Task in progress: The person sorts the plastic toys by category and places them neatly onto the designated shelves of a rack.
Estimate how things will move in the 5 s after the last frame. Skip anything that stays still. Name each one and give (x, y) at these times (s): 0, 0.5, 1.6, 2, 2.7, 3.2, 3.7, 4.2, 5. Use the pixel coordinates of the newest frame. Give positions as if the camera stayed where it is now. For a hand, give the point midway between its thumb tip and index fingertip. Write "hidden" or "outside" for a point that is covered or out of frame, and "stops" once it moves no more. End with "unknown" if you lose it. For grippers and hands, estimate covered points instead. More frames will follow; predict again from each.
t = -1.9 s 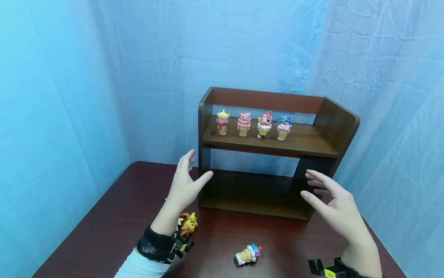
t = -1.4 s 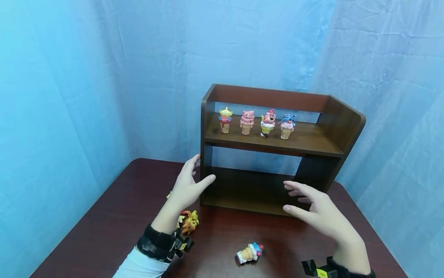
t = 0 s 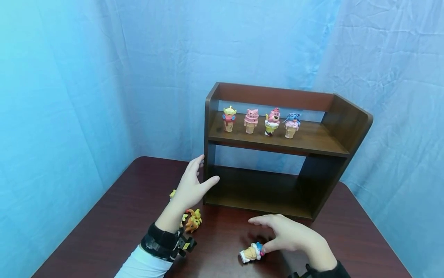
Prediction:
ice cream cone figurine with blue scoop and red cherry: (253, 253) (253, 253) (253, 251) (253, 247) (253, 230) (256, 213) (268, 199) (278, 192) (303, 183)
right hand: (255, 235) (256, 248) (254, 251) (254, 248) (252, 231) (255, 214) (267, 200) (278, 194) (304, 184)

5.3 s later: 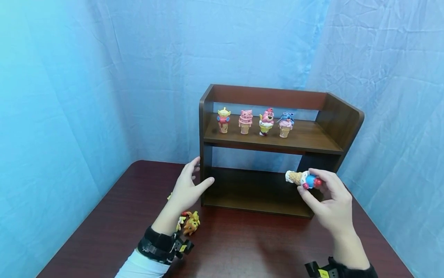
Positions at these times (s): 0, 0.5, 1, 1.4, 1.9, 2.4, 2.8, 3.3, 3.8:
ice cream cone figurine with blue scoop and red cherry: (304, 179) (307, 175) (311, 164) (316, 151) (318, 137) (320, 127) (319, 124) (314, 122) (309, 126)
right hand: (305, 180) (309, 176) (314, 163) (319, 150) (321, 135) (323, 123) (320, 118) (314, 116) (309, 119)

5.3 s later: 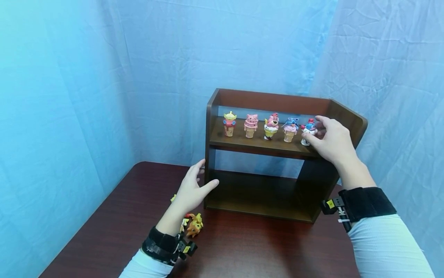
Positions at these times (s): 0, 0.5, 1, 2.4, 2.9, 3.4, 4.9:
right hand: (310, 125) (310, 125) (312, 125) (312, 125) (317, 124) (329, 128) (342, 173)

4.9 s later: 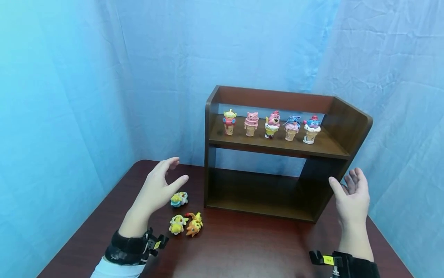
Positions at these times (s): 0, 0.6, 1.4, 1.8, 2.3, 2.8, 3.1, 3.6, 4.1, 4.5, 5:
yellow Pikachu figurine in a pale blue-white hood: (179, 199) (179, 199) (179, 199) (179, 199) (179, 199) (179, 199) (179, 199) (180, 199) (181, 200) (182, 198) (185, 188)
left hand: (185, 168) (183, 174) (183, 184) (183, 186) (184, 189) (185, 192) (185, 194) (185, 197) (186, 198) (188, 195) (189, 185)
right hand: (346, 172) (330, 178) stops

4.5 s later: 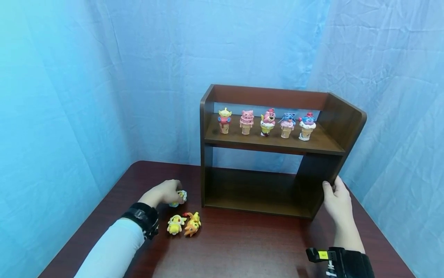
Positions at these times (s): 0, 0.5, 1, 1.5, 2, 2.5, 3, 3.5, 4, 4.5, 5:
yellow Pikachu figurine in a pale blue-white hood: (179, 198) (182, 188) (180, 178) (183, 177) (185, 179) (189, 181) (197, 185) (206, 192) (213, 195) (220, 189) (225, 187)
left hand: (185, 195) (186, 184) (185, 173) (187, 172) (189, 174) (193, 177) (200, 182) (212, 189) (218, 194) (227, 188) (231, 186)

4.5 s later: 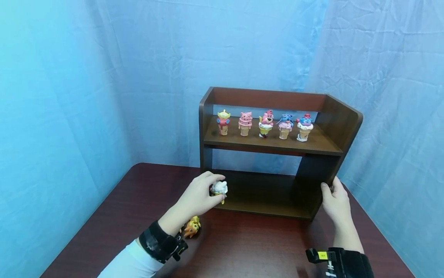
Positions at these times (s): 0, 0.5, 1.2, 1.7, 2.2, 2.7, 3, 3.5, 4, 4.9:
yellow Pikachu figurine in a pale blue-white hood: (219, 190) (224, 188) (228, 186) (227, 190) (222, 198) hidden hidden hidden hidden hidden

